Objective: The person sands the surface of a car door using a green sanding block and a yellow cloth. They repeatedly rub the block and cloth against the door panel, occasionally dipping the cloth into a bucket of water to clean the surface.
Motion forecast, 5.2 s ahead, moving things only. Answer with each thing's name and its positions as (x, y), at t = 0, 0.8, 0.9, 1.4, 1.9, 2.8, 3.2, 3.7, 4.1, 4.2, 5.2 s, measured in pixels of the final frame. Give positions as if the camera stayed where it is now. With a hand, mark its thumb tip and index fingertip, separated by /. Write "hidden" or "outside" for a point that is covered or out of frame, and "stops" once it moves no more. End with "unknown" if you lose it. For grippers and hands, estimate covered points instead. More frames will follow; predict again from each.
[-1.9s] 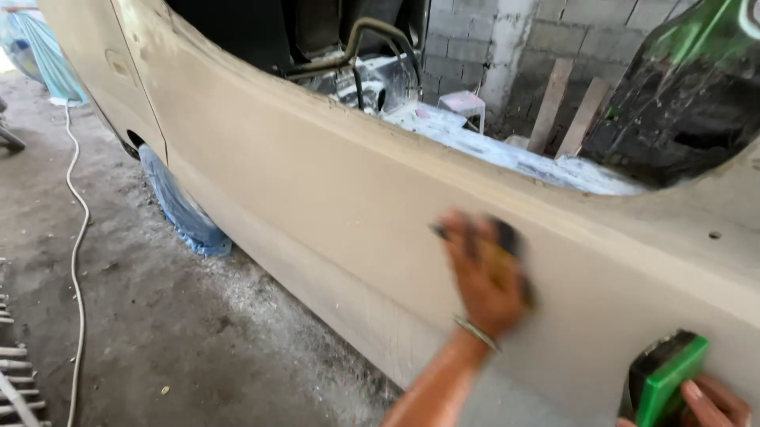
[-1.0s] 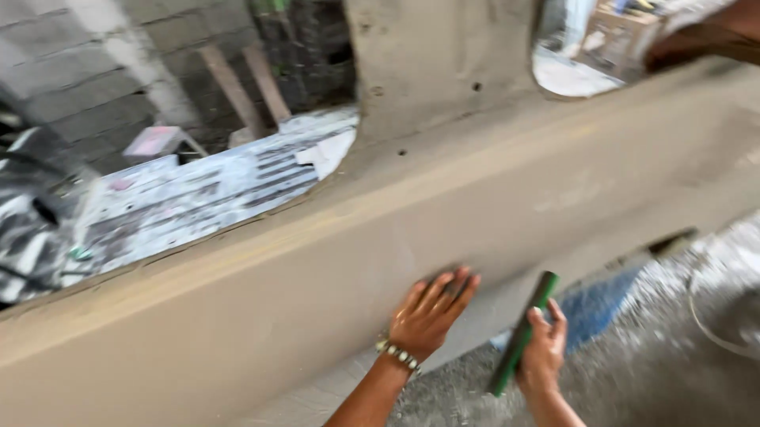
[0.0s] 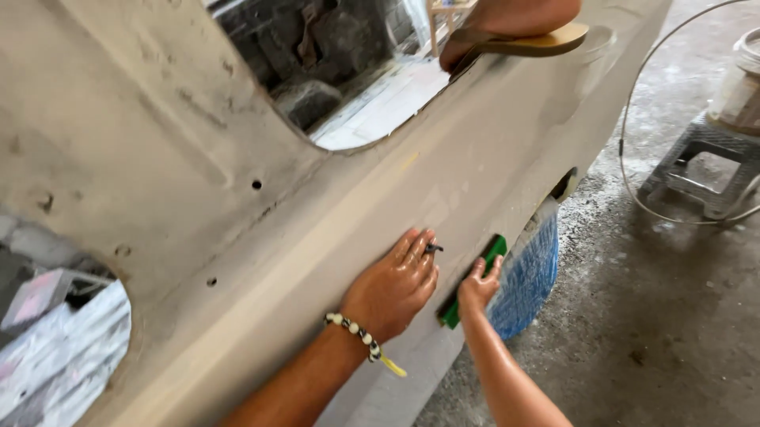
green sanding block: (470, 282) (475, 264) (455, 272) (464, 265) (470, 262) (472, 249) (472, 242) (498, 221) (497, 227) (493, 229) (497, 222)
yellow and grey cloth: (425, 249) (435, 230) (435, 229) (431, 235) (430, 238) (458, 214) (455, 212) (458, 214) (456, 212) (455, 211) (461, 209)
left hand: (418, 291)/(429, 260) (454, 265)/(459, 245) (444, 274)/(453, 250) (430, 286)/(453, 254) (430, 288)/(448, 256) (459, 252)/(473, 223) (455, 252)/(474, 220) (458, 250)/(475, 219) stops
right hand: (477, 260)/(496, 257) (452, 262)/(485, 254) (437, 278)/(469, 263) (465, 253)/(484, 245) (468, 247)/(487, 242) (475, 238)/(491, 230) (479, 228)/(494, 223) (501, 205)/(517, 202) (504, 208)/(521, 203) (497, 213)/(514, 207) (505, 204)/(520, 197)

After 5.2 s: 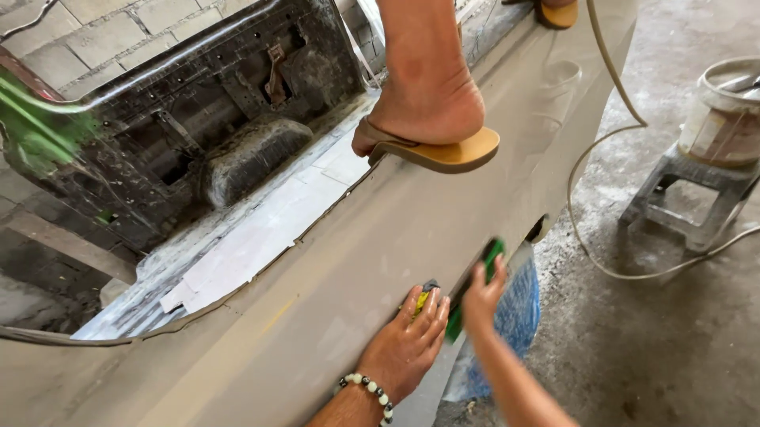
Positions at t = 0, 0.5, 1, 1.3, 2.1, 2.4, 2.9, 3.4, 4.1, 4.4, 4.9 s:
green sanding block: (473, 288) (484, 264) (459, 290) (473, 277) (441, 354) (425, 364) (444, 355) (447, 330) (470, 277) (472, 272) (484, 250)
yellow and grey cloth: (424, 298) (423, 300) (418, 306) (417, 303) (373, 373) (381, 361) (385, 373) (405, 338) (451, 229) stops
left hand: (427, 352)/(439, 315) (428, 353)/(437, 319) (429, 351)/(431, 329) (432, 354)/(433, 333) outside/(386, 403) outside/(393, 399) outside/(401, 390) (415, 383)/(421, 344) (462, 271)/(468, 243) stops
right hand: (480, 269)/(497, 259) (487, 247)/(504, 237) (456, 288)/(478, 268) (474, 266)/(490, 255) (435, 339)/(457, 327) (422, 361)/(444, 344) (439, 340)/(459, 328) (439, 323)/(465, 310) (473, 266)/(492, 254) (472, 257)/(490, 243) (491, 236)/(508, 225)

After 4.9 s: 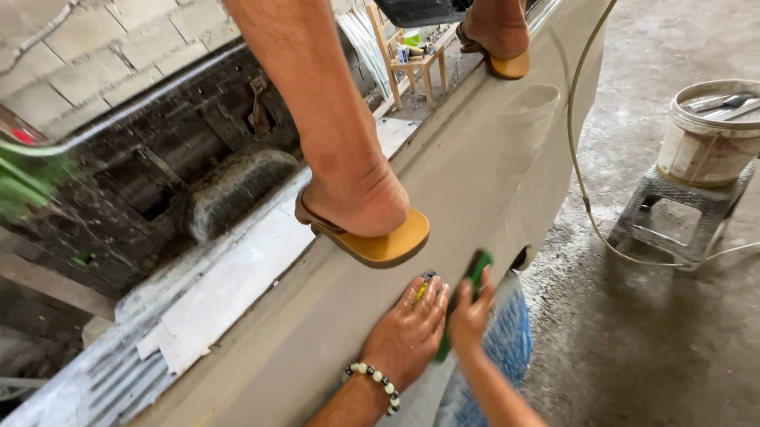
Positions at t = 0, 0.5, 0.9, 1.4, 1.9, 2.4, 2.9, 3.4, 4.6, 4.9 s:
green sanding block: (462, 299) (483, 275) (484, 277) (489, 257) (463, 287) (451, 313) (454, 325) (475, 284) outside outside
yellow and grey cloth: (423, 288) (424, 295) (424, 297) (426, 296) (422, 297) (425, 296) (424, 300) (425, 305) outside outside
left hand: (433, 337)/(438, 305) (436, 342)/(437, 317) (436, 342)/(438, 319) (436, 345)/(437, 320) (435, 343)/(437, 318) (433, 343)/(433, 321) (440, 345)/(440, 320) (442, 347)/(439, 326) outside outside
right hand: (469, 284)/(486, 271) (485, 257)/(498, 248) (487, 253)/(501, 244) (495, 235)/(509, 224) (472, 261)/(490, 243) (455, 295)/(475, 272) (453, 317)/(474, 297) (482, 262)/(496, 247) outside/(419, 411) outside/(427, 412)

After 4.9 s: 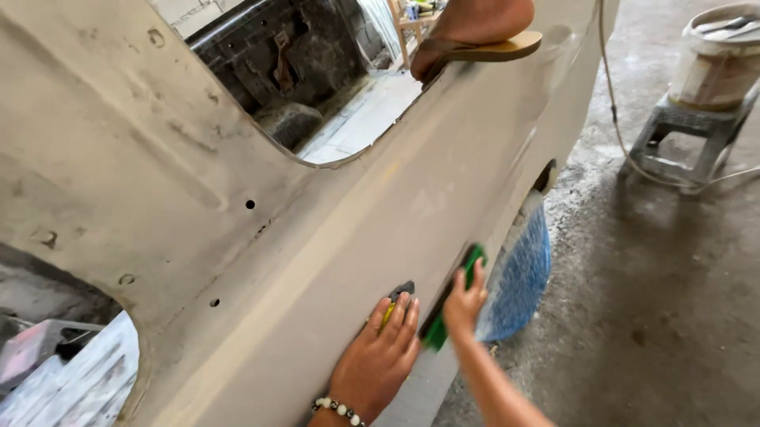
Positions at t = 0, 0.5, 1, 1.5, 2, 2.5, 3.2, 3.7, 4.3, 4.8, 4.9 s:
green sanding block: (451, 297) (439, 338) (432, 337) (456, 306) (458, 295) (417, 343) (445, 327) (407, 380) (414, 385) (434, 355) (411, 398)
yellow and grey cloth: (393, 306) (409, 316) (406, 306) (394, 344) (430, 225) (358, 333) (365, 336) (349, 372) (374, 351) (379, 339) (379, 357)
left hand: (414, 355)/(412, 329) (424, 359)/(425, 326) (417, 359)/(422, 326) (410, 384)/(409, 364) (457, 268)/(453, 257) (377, 384)/(379, 357) (382, 384)/(383, 359) (366, 420)/(370, 392) (386, 405)/(388, 380) (393, 400)/(394, 377) (396, 404)/(395, 382)
right hand: (457, 280)/(476, 267) (440, 338)/(444, 315) (428, 330)/(445, 309) (455, 288)/(475, 277) (461, 284)/(475, 267) (426, 321)/(448, 303) (440, 318)/(459, 305) (412, 364)/(435, 345) (420, 364)/(442, 349) (433, 344)/(453, 328) (413, 371)/(436, 348)

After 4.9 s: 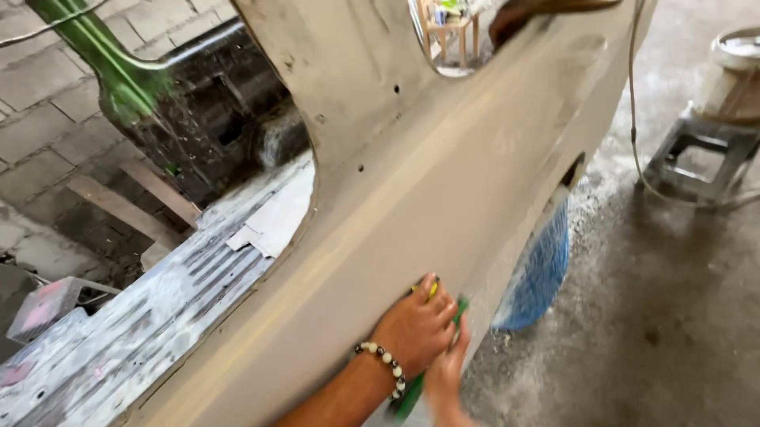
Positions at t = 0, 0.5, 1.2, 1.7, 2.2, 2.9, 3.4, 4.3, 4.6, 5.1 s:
green sanding block: (442, 344) (451, 318) (458, 307) (461, 312) (467, 299) (478, 304) (483, 301) (484, 306) (481, 304) (482, 300)
yellow and grey cloth: (430, 288) (431, 281) (427, 291) (421, 286) (417, 284) (412, 282) (411, 283) (416, 282) (411, 279) (410, 273)
left hand: (446, 328)/(443, 312) (441, 327)/(445, 302) (436, 332)/(437, 310) (449, 383)/(437, 315) (460, 357)/(442, 309) (453, 350)/(447, 299) (459, 348)/(445, 307) (458, 347)/(446, 308) (453, 345)/(448, 296) (454, 345)/(443, 304)
right hand: (445, 319)/(466, 301) (453, 301)/(476, 284) (462, 298)/(480, 282) (468, 300)/(488, 273) (499, 306)/(481, 282) (474, 316)/(468, 273) (477, 300)/(470, 255) (472, 257)/(481, 239) (443, 321)/(443, 297) (440, 321)/(451, 291)

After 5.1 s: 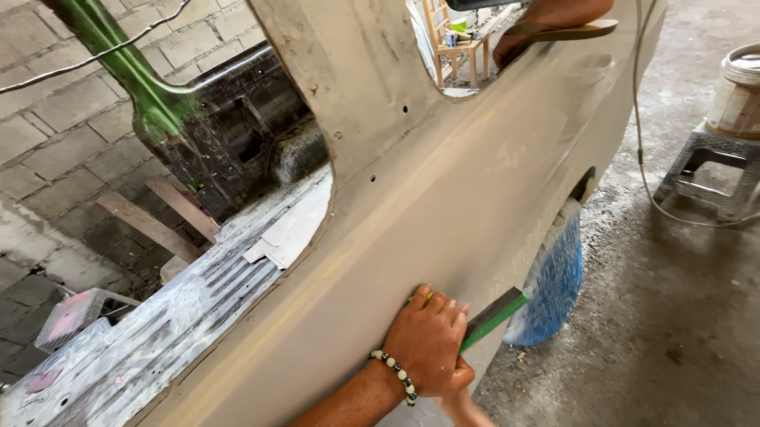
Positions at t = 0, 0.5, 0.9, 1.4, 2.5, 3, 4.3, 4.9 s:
green sanding block: (487, 323) (478, 320) (463, 340) (464, 344) (473, 371) (486, 397) (473, 363) (447, 349)
yellow and grey cloth: (416, 295) (419, 297) (426, 305) (426, 308) (477, 406) (478, 371) hidden (430, 329)
left hand: (459, 368)/(448, 326) (460, 358)/(452, 317) (472, 377)/(446, 327) (460, 386)/(445, 332) (485, 421)/(473, 371) (480, 389)/(470, 360) (492, 287)/(485, 283) (431, 340)/(444, 313)
right hand: (447, 345)/(458, 315) (498, 341)/(504, 309) (480, 335)/(489, 307) (465, 343)/(487, 310) (490, 363)/(467, 366) (505, 363)/(486, 359) (482, 327)/(488, 316) (452, 331)/(472, 315)

